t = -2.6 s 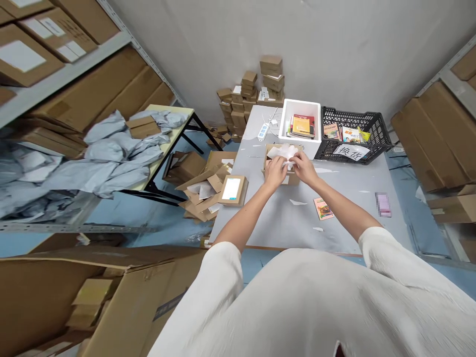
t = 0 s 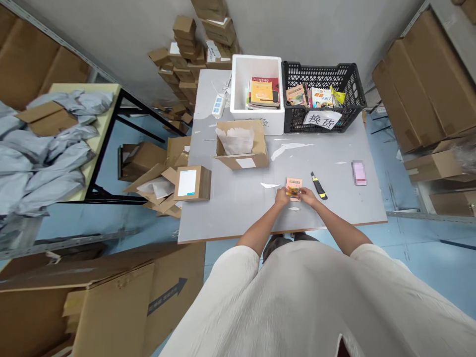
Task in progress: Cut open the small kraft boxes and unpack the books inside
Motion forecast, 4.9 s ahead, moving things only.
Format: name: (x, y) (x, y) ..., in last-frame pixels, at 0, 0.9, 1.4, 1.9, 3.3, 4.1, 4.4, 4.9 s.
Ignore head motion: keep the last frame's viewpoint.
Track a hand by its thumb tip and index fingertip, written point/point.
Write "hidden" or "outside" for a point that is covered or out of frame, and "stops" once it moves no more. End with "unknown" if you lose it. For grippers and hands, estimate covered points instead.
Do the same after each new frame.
small orange-pink book: (294, 188) (290, 172) (281, 183) (283, 184) (276, 191) (294, 183) (305, 165) (306, 105)
left hand: (291, 196)/(290, 191) (292, 179)/(291, 176) (278, 175)/(279, 180) (276, 182)/(276, 179) (281, 188)/(279, 192) (291, 191)/(288, 189) (301, 173)/(296, 171) (294, 160)/(292, 159)
right hand: (296, 194)/(295, 189) (293, 180)/(292, 177) (291, 186)/(291, 181) (286, 188)/(289, 187) (282, 202)/(279, 199) unknown

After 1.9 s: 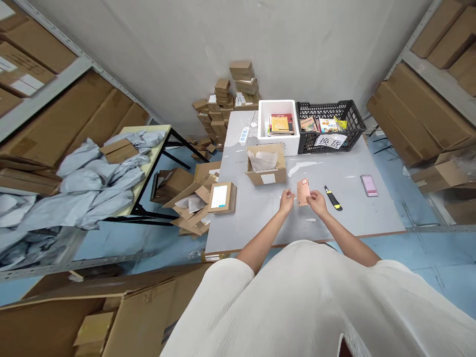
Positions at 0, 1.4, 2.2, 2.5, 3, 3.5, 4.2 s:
small orange-pink book: (303, 191) (298, 198) (312, 191) (321, 176) (317, 129) (308, 123) (308, 123)
left hand: (296, 192)/(295, 191) (301, 197)/(299, 201) (309, 200)/(306, 199) (317, 183)/(312, 182) (310, 173)/(308, 173) (309, 168)/(308, 167) (301, 182)/(299, 182)
right hand: (305, 196)/(307, 196) (302, 210)/(299, 208) unknown

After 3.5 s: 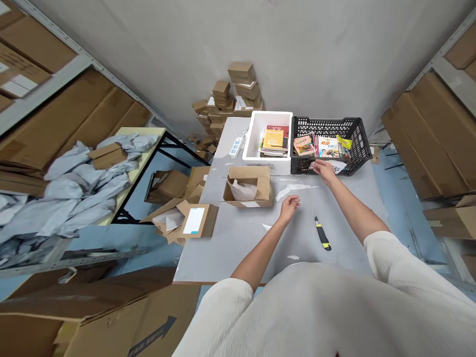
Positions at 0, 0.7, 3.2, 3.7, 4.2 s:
small taped kraft box with white label: (198, 221) (198, 221) (200, 224) (210, 221) (235, 223)
left hand: (299, 200)/(298, 198) (286, 219)/(284, 216) (186, 233)/(185, 220) unknown
right hand: (312, 163)/(315, 160) (310, 213)/(309, 210) (205, 234)/(211, 223) (209, 239)/(219, 224) (235, 239)/(242, 226)

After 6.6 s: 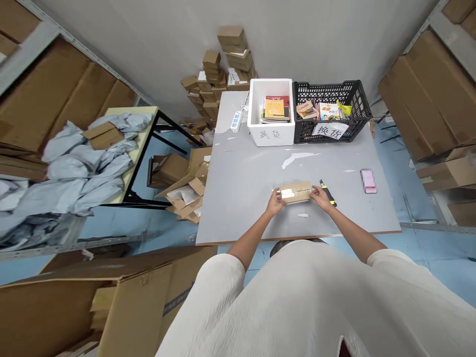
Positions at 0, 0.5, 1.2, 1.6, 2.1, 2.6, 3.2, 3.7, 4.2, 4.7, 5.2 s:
small taped kraft box with white label: (296, 192) (296, 191) (298, 196) (299, 195) (298, 188) (290, 184) (276, 185) (298, 181) (285, 180) (289, 189) (289, 189)
left hand: (286, 200)/(280, 188) (288, 200)/(280, 184) (286, 200)/(283, 195) (290, 196)/(282, 184) (286, 193)/(282, 184) (290, 188)/(289, 180) (268, 187)/(266, 181) (289, 190)/(293, 179) (275, 183)/(273, 178) (276, 193)/(276, 188) (276, 195)/(275, 189)
right hand: (309, 192)/(310, 186) (309, 196)/(308, 179) (311, 196)/(314, 194) (307, 196)/(310, 181) (309, 189)/(310, 188) (301, 184)/(298, 181) (284, 189)/(284, 186) (307, 186)/(307, 182) (293, 192)/(294, 186) (305, 197)/(304, 194) (324, 197)/(327, 191)

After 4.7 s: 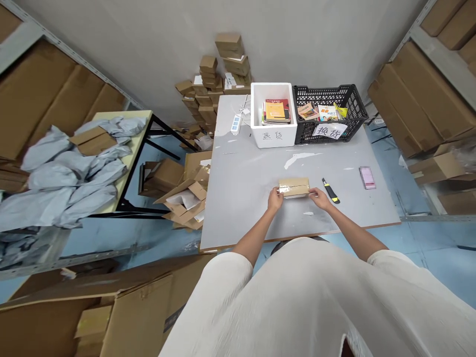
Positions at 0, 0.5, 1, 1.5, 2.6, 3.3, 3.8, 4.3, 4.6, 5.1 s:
black and yellow utility knife: (330, 191) (327, 187) (327, 187) (303, 184) (295, 185) (318, 182) (326, 186) (320, 182) (315, 183) (320, 186)
left hand: (281, 192)/(280, 188) (280, 194)/(279, 189) (279, 194)/(278, 189) (284, 192)/(281, 183) (283, 192)/(283, 183) (281, 196)/(289, 183) (297, 196)/(299, 188) stops
right hand: (310, 195)/(309, 192) (327, 194)/(328, 188) (328, 194)/(330, 187) (305, 187)/(301, 184) (297, 187)/(296, 186) (320, 183)/(320, 185) (327, 188)/(326, 189) (324, 184)/(320, 184) (320, 182)/(317, 184) (320, 187)/(320, 191)

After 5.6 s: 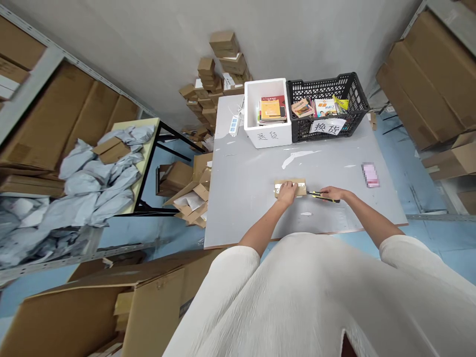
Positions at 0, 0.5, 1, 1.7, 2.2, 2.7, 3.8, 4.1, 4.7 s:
black and yellow utility knife: (324, 196) (325, 189) (317, 189) (322, 179) (296, 180) (305, 184) (317, 186) stops
left hand: (294, 195)/(296, 188) (294, 187)/(297, 184) (293, 187)/(299, 181) (294, 188)/(299, 179) (285, 195)/(286, 191) (295, 190)/(290, 182) (292, 195)/(296, 188) stops
right hand: (318, 197)/(320, 200) (322, 189)/(323, 191) (319, 192)/(313, 186) (326, 185)/(323, 177) (299, 183)/(297, 181) (301, 189)/(303, 187) (315, 187)/(316, 190) (319, 186)/(315, 186) (314, 187)/(312, 189)

